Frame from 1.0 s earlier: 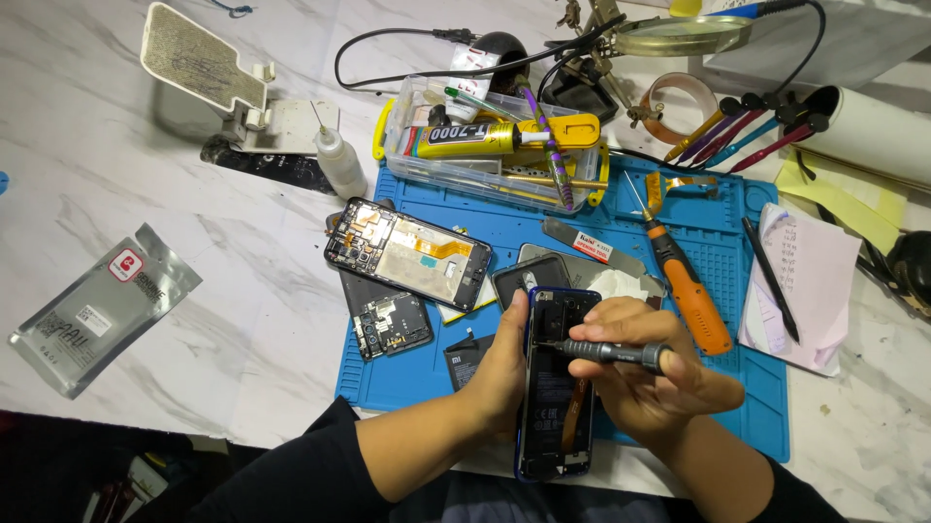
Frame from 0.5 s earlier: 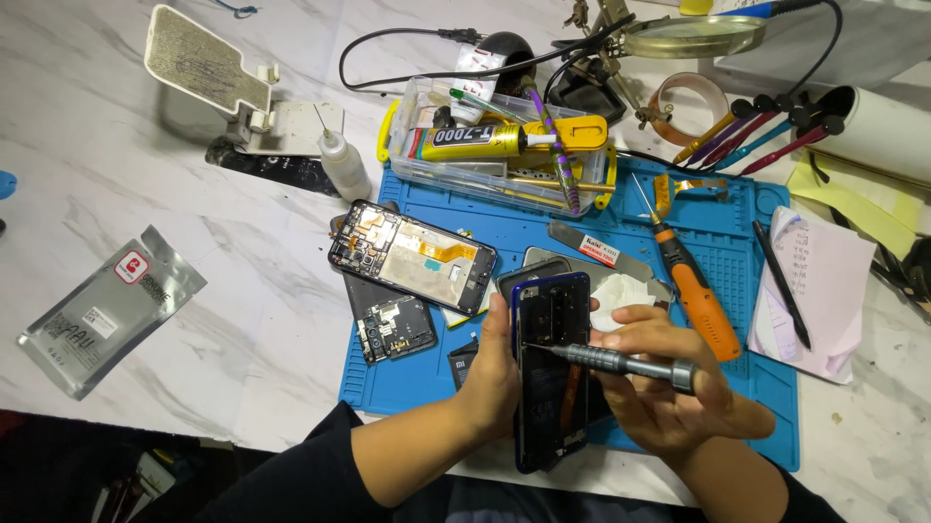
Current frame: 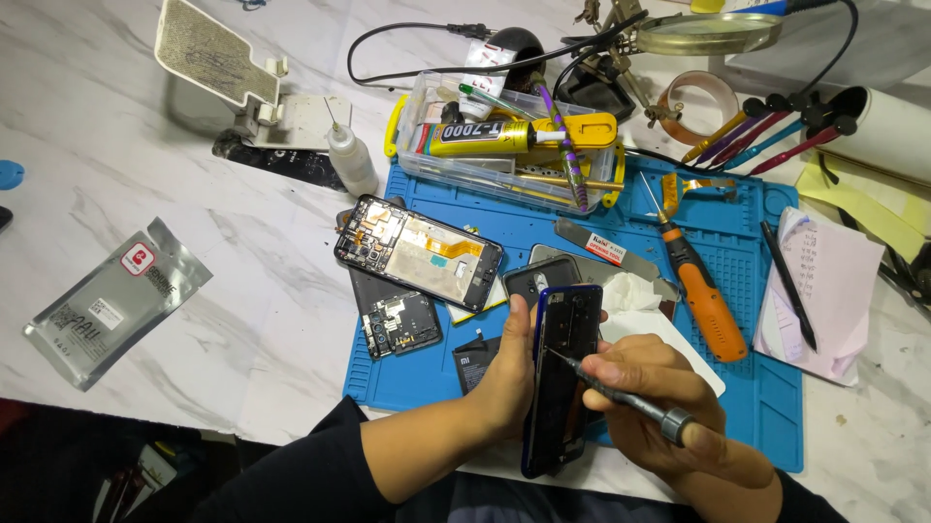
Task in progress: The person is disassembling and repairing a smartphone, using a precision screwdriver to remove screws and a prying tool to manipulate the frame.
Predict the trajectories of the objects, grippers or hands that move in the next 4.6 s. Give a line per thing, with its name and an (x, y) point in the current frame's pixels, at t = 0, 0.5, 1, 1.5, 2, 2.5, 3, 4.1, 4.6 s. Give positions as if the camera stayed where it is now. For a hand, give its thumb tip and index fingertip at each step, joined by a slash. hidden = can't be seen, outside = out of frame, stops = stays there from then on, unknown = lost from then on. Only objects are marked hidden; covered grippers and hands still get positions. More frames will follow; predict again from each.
blue smartphone with exposed battery: (561, 381) (570, 368) (567, 365) (561, 363) (549, 350) (541, 345) (546, 343) (554, 325) (531, 295)
gray precision screwdriver: (626, 397) (695, 298) hidden hidden hidden hidden hidden hidden hidden
left hand: (513, 298)/(602, 316) (513, 275)/(625, 309) (504, 276)/(622, 294) (488, 277)/(606, 287) (479, 279)/(592, 281) (463, 274)/(591, 280) (460, 270)/(589, 273) (495, 270)/(607, 273) (474, 263)/(579, 248)
right hand: (594, 387)/(603, 385) (686, 264)/(703, 240) (604, 315)/(613, 310) (614, 295)/(616, 302) (622, 325)/(623, 343) (581, 350)/(606, 359) (567, 351)/(541, 328) (599, 318)/(555, 332) (552, 359)/(540, 297)

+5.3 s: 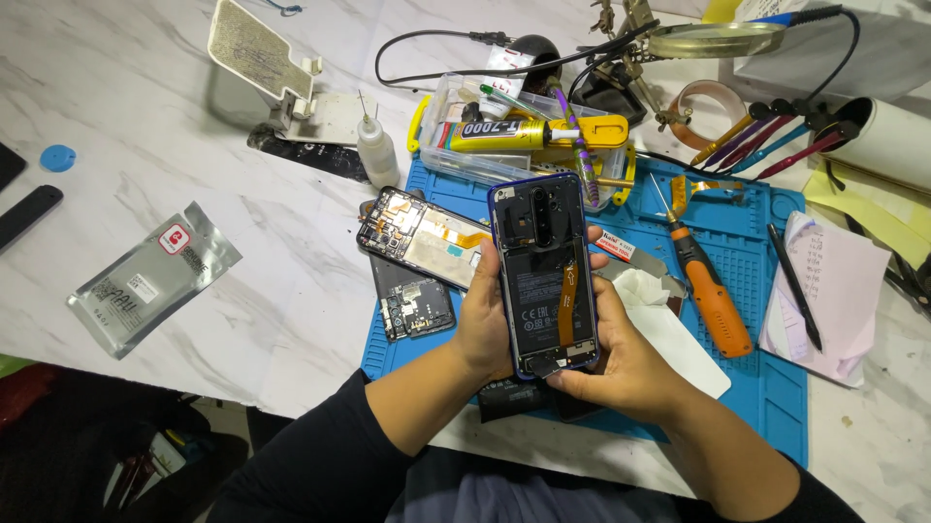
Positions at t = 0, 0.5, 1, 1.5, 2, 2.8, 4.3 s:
blue smartphone with exposed battery: (545, 276) (554, 282) (553, 281) (555, 282) (479, 224) (483, 228) (507, 238)
left hand: (493, 247)/(587, 231) (508, 252)/(595, 243) (506, 255)/(598, 246) (509, 252)/(600, 247) (408, 195)/(495, 164) (413, 196)/(492, 165) (453, 193)/(538, 183)
right hand: (549, 388)/(559, 296) (544, 343)/(560, 278) (536, 359)/(559, 282) (555, 322)/(561, 289) (609, 302)/(615, 285) (577, 310)/(581, 289) (555, 357)/(601, 325)

